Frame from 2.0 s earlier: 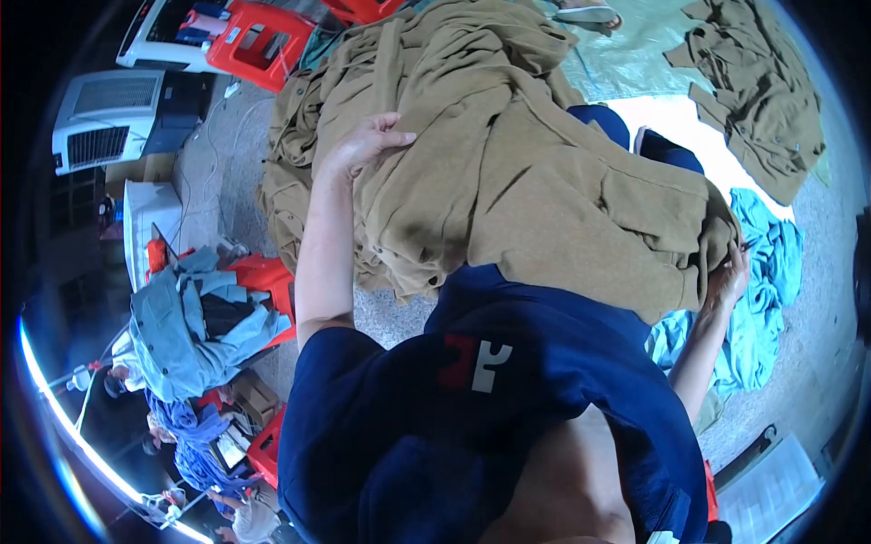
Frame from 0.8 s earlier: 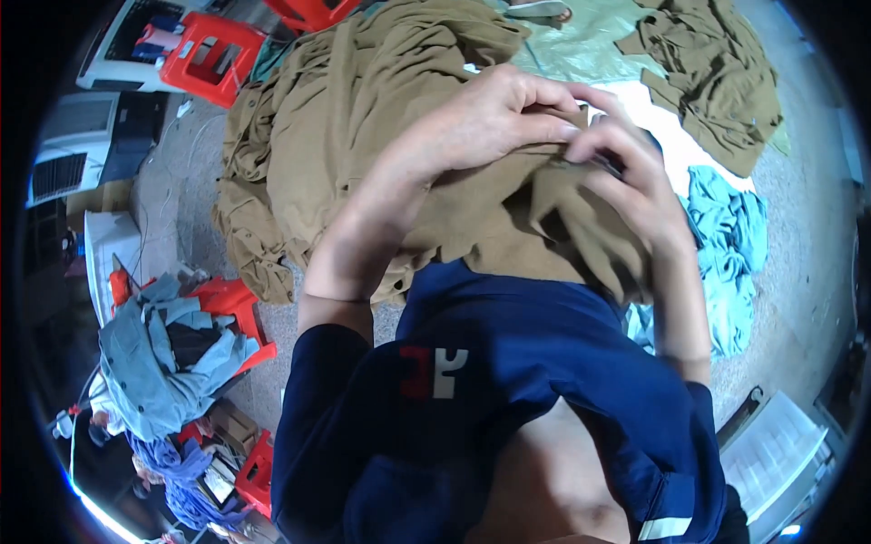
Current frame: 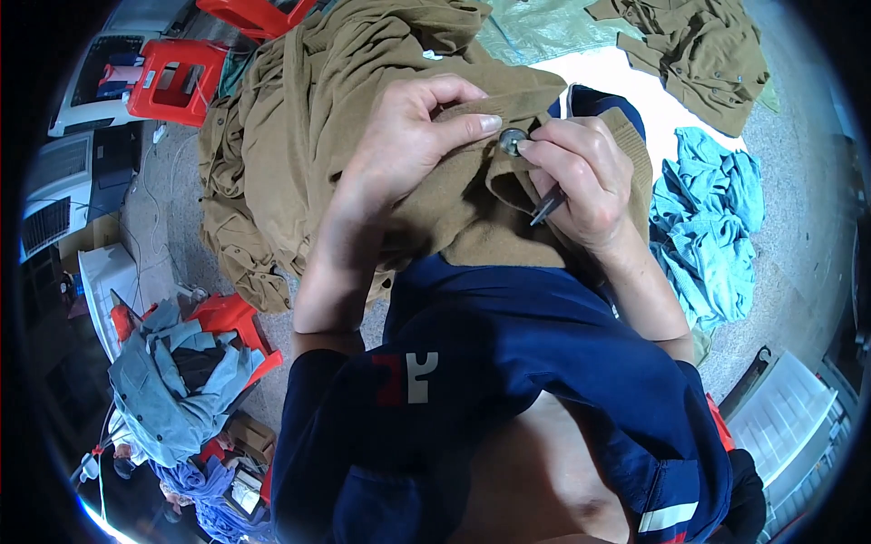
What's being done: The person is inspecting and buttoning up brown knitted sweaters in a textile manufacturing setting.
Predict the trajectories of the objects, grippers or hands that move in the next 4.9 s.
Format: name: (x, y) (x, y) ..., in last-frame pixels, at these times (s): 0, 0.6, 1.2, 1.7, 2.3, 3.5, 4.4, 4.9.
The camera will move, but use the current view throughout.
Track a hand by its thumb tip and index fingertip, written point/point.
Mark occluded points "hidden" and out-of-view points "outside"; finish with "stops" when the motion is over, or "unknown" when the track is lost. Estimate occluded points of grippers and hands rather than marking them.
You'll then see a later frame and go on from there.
black thread snips: (548, 204) (514, 189) (528, 160) (529, 167) (616, 154) (544, 175) (563, 174) (637, 133)
left hand: (492, 124)/(493, 104) (483, 148)/(489, 132) (485, 163)/(478, 137) (484, 143)/(472, 148) (391, 153)/(393, 136) (499, 187)/(487, 169) (365, 168)/(372, 154) (373, 151)/(371, 140)
right hand: (526, 153)/(531, 145) (503, 160)/(500, 148) (507, 152)/(515, 144) (519, 151)/(519, 140) (605, 157)/(603, 141) (509, 177)/(511, 149) (540, 185)/(540, 165) (623, 125)/(623, 107)

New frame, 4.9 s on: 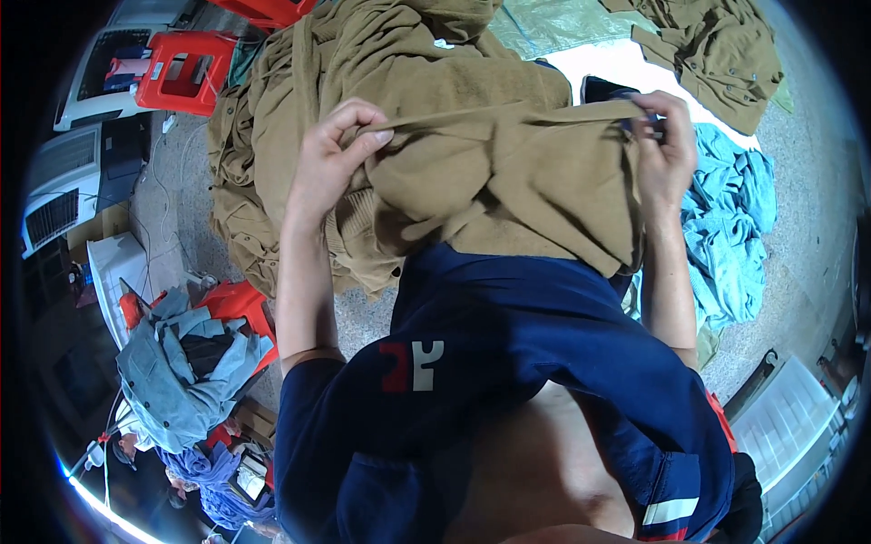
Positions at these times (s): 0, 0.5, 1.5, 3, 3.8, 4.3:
brown knitted cardigan: (490, 163) (494, 175) (499, 166) (465, 160) (499, 179) (495, 182)
black thread snips: (651, 126) (545, 205) (546, 163) hidden (542, 188) (532, 149)
left hand: (383, 140)/(381, 128) (497, 139)/(506, 120) (485, 152)/(487, 144) (363, 54)/(373, 48) (502, 128)/(495, 104) (485, 166)/(477, 143)
right hand: (636, 118)/(637, 100) (523, 162)/(529, 155) (515, 148)/(524, 134) (571, 141)/(575, 127) (510, 149)/(521, 140) (487, 159)/(508, 131)

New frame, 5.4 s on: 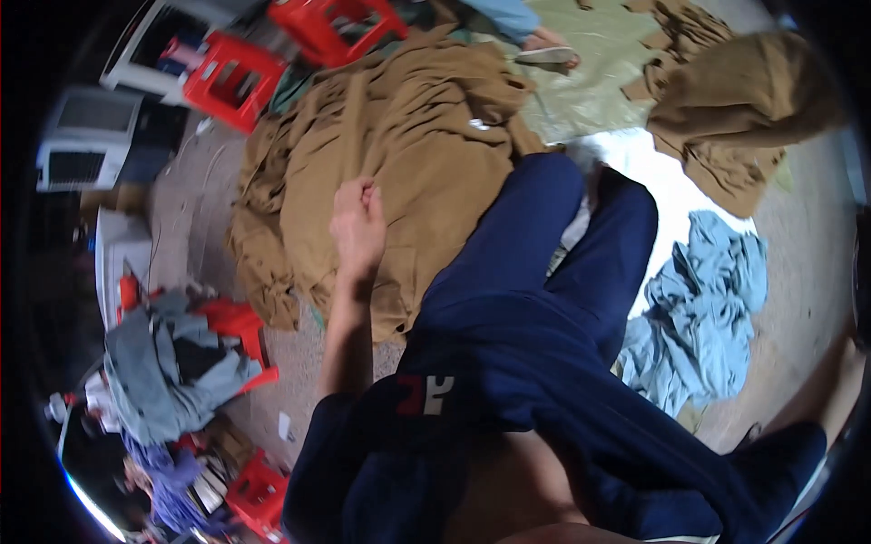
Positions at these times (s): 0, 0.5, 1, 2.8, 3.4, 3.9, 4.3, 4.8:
brown knitted cardigan: (401, 156) (401, 156) (401, 162) (512, 190) (544, 227) (507, 212) (510, 212) (537, 253)
black thread snips: hidden hidden hidden (734, 294) hidden hidden hidden (623, 283)
left hand: (376, 191)/(369, 182) (400, 133)/(393, 123) (399, 109)/(400, 106) unknown

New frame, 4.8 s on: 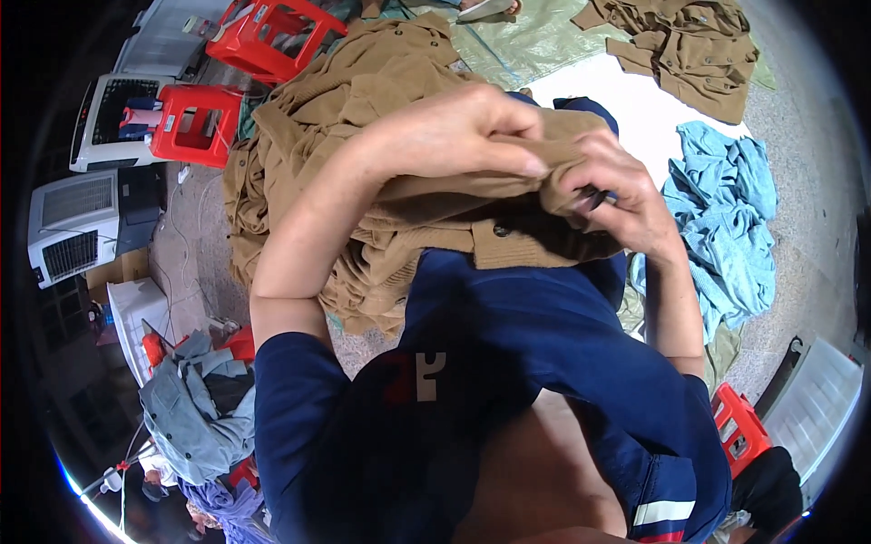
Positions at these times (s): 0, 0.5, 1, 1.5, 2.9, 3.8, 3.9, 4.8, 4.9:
brown knitted cardigan: (476, 190) (474, 174) (462, 192) (479, 183) (474, 170) (462, 164) (468, 168) (443, 155) (441, 154)
black thread snips: (593, 199) (641, 154) (554, 202) hidden (661, 141) (583, 202) (571, 221) (555, 241) (554, 237)
left hand: (537, 168)/(509, 161) (419, 117)/(408, 117) (454, 165)/(437, 158) (530, 121)/(563, 96) (371, 121)/(364, 118) (346, 68)/(328, 65) (418, 93)/(402, 89) (524, 179)/(525, 171) (522, 179)/(524, 171)
right hand: (583, 205)/(575, 183) (624, 153)/(623, 134) (535, 211)/(529, 194) (602, 226)/(595, 206) (630, 131)/(627, 123) (581, 168)/(571, 150) (570, 182)/(561, 164) (545, 206)/(541, 190) (544, 203)/(542, 189)

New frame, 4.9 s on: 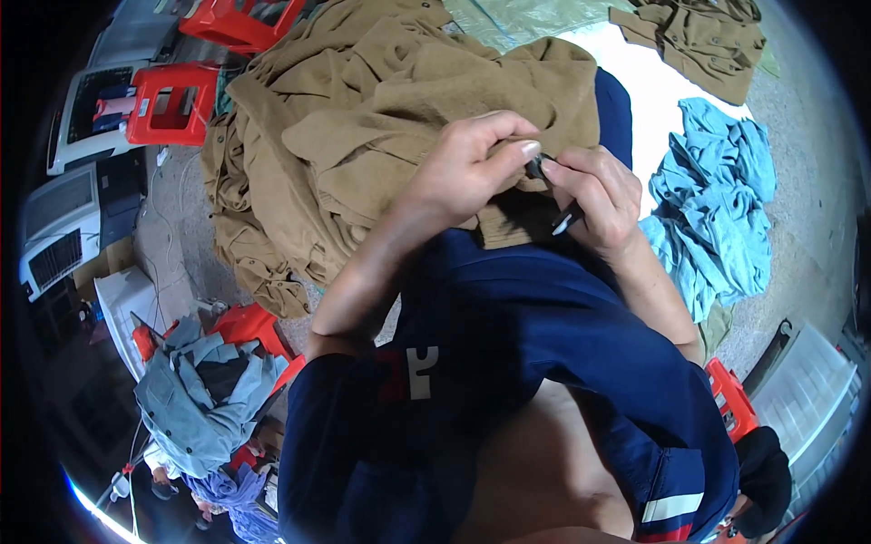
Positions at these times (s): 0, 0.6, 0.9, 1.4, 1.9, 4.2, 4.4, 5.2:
brown knitted cardigan: (442, 122) (452, 113) (458, 113) (479, 135) (485, 141) (385, 54) (452, 123) (502, 145)
black thread snips: (566, 218) (552, 174) (567, 166) (575, 154) (642, 169) hidden hidden (565, 84)
left hand: (533, 153)/(534, 143) (527, 169)/(522, 141) (521, 170)/(504, 145) (484, 136)/(473, 124) (415, 148)/(395, 144) unknown
right hand: (556, 179)/(556, 165) (532, 158)/(534, 135) (534, 154)/(543, 146) (569, 156)/(571, 136) (629, 174)/(632, 151) unknown

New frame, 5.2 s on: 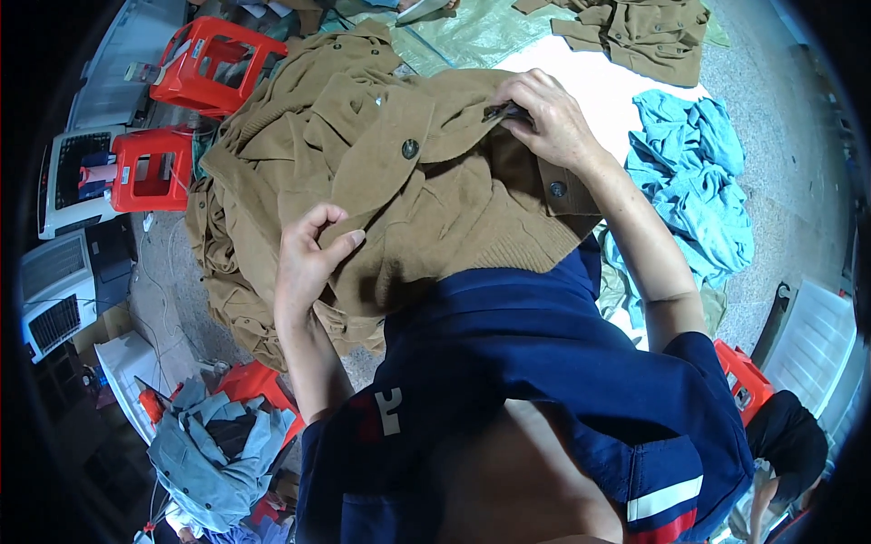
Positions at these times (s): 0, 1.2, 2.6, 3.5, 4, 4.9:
brown knitted cardigan: (456, 184) (410, 188) (413, 183) (416, 188) (420, 191) (437, 193)
black thread snips: (508, 112) (477, 237) (484, 155) (502, 198) (453, 197) (533, 157)
left hand: (357, 237)/(346, 227) (439, 221)/(424, 185) (424, 210)/(421, 186) (424, 209)/(411, 197) (426, 213)/(415, 201) (391, 156)/(383, 155)
right hand: (510, 121)/(500, 101) (450, 208)/(441, 197) (466, 181)/(473, 135) (486, 214)/(471, 166) (471, 208)/(465, 186) (522, 172)/(521, 143)

